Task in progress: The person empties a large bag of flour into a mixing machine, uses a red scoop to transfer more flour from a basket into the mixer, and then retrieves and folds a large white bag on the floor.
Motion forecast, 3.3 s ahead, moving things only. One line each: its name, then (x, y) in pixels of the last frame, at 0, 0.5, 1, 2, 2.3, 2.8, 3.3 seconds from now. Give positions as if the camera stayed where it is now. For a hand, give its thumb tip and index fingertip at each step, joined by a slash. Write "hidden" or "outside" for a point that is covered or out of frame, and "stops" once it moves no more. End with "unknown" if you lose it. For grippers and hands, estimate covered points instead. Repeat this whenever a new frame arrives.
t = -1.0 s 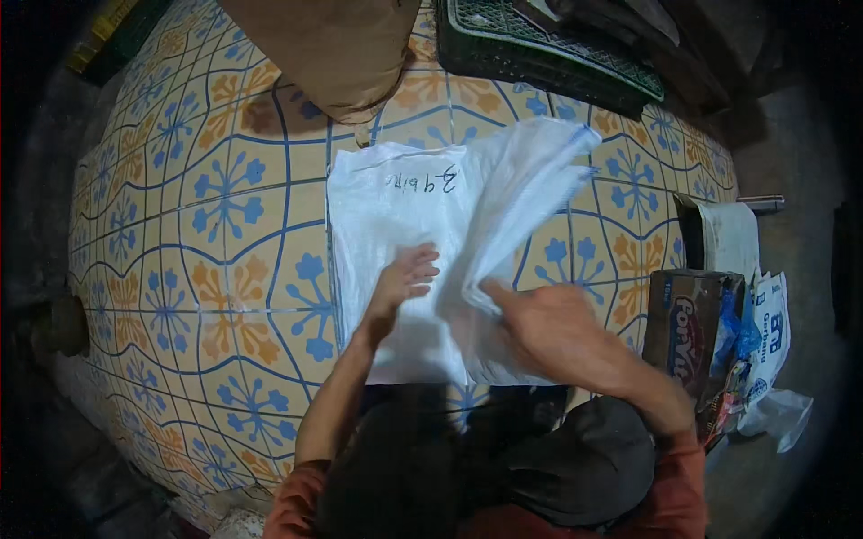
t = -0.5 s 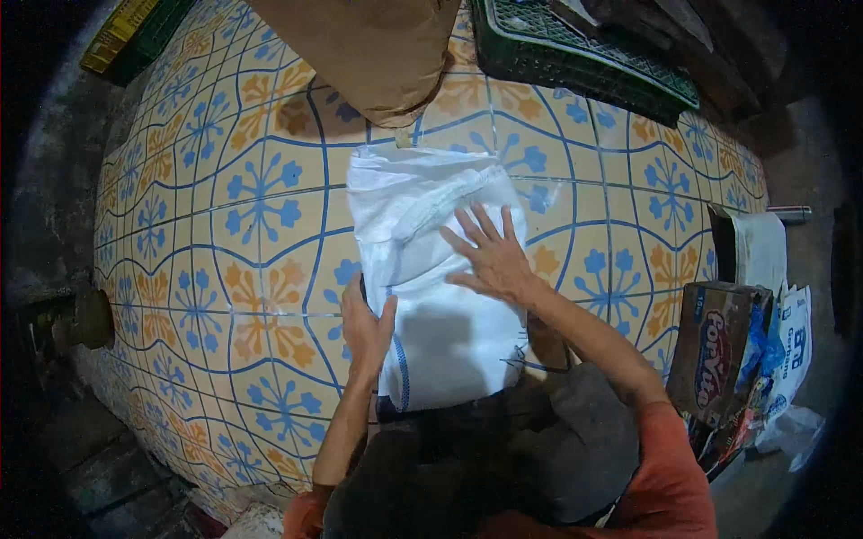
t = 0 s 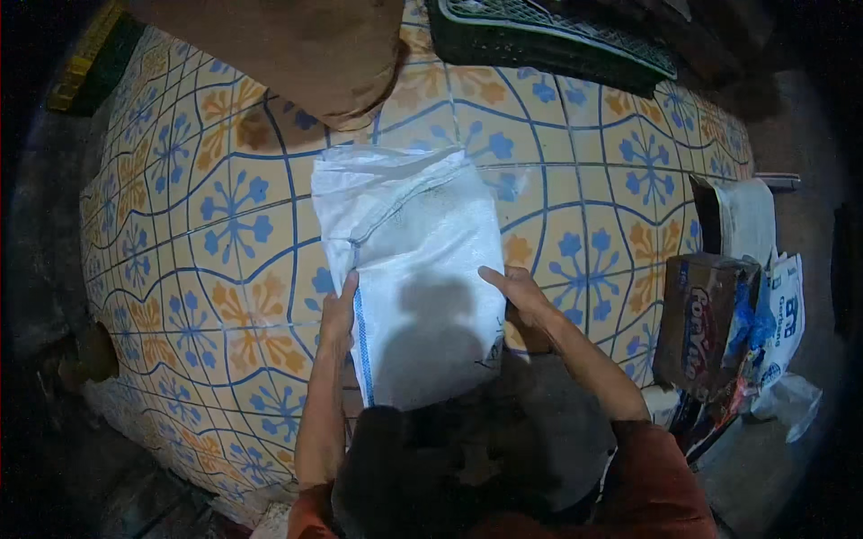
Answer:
large white woven sack: (411, 276) (490, 409) hidden (817, 236) (777, 227) (759, 211) (759, 211)
left hand: (357, 274)/(358, 283) (319, 454)/(306, 428) outside/(388, 520) (820, 220)/(812, 219) (776, 220)/(780, 198) (750, 230)/(753, 238) (761, 218)/(753, 210)
right hand: (481, 278)/(485, 273) (621, 426)/(633, 352) outside/(707, 536) (749, 397)/(742, 405) (741, 328)/(726, 342) (750, 275)/(735, 289) (721, 365)/(707, 366)

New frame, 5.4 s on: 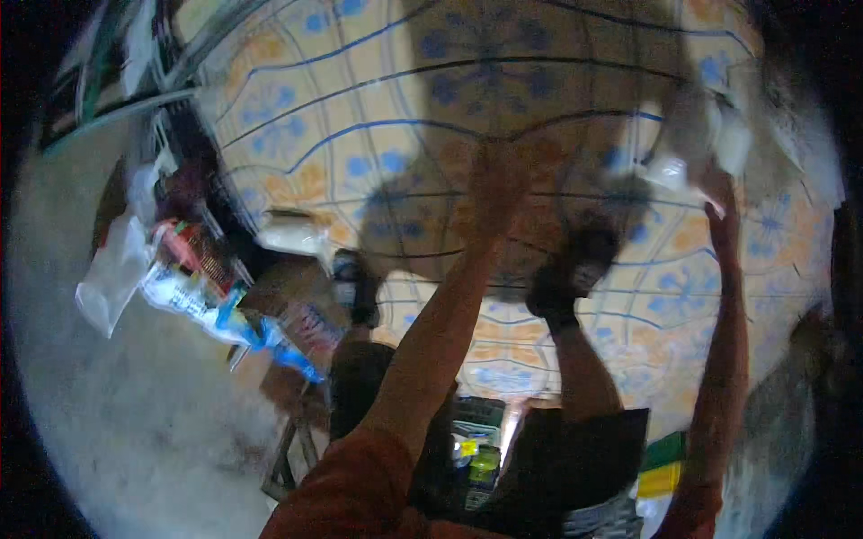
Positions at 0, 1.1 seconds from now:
small white plastic bundle: (699, 139) (728, 189)
left hand: (512, 186)/(489, 153) (305, 330)/(304, 311)
right hand: (698, 199)/(709, 174) (610, 464)/(613, 463)

